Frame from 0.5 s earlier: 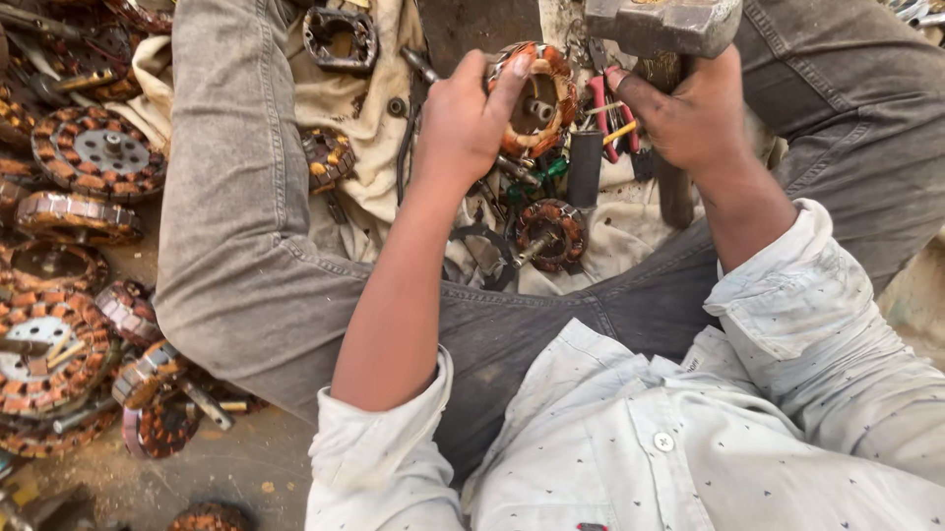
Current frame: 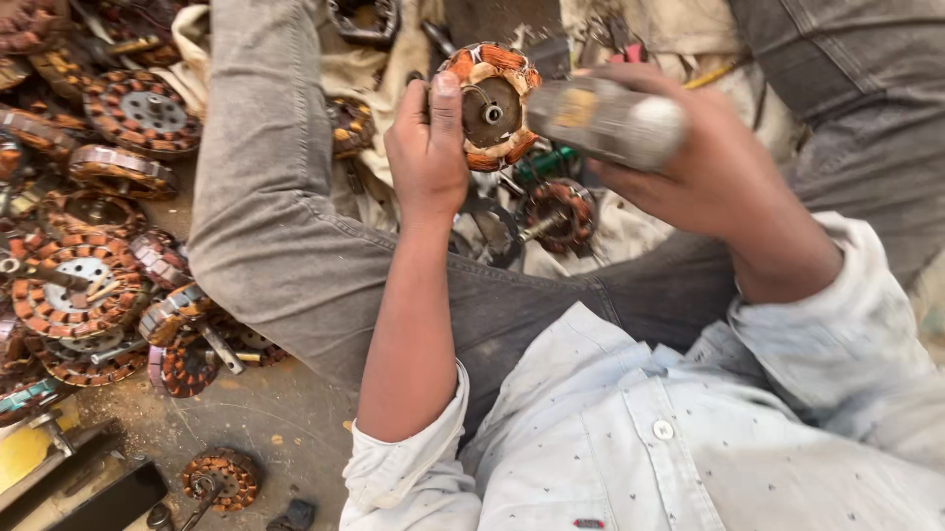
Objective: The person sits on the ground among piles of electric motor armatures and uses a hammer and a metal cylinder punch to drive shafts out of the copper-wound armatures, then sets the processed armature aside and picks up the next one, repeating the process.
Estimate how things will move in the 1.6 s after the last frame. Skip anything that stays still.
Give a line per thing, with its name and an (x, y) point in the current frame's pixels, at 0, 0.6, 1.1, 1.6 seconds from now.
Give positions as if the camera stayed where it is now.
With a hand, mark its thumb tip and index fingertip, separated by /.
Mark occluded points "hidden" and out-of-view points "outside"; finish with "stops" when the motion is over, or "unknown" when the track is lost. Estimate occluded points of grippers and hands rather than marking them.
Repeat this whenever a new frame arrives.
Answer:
copper-wound ring armature: (489, 106) (512, 94) (363, 39) hidden
steel hammer with wooden handle: (620, 130) (648, 63) (621, 53) (606, 41)
left hand: (451, 76)/(451, 115) (516, 79)/(483, 85) (346, 37)/(328, 39) outside
right hand: (583, 173)/(581, 77) (603, 105)/(617, 43) (595, 100)/(609, 18) (553, 114)/(547, 67)

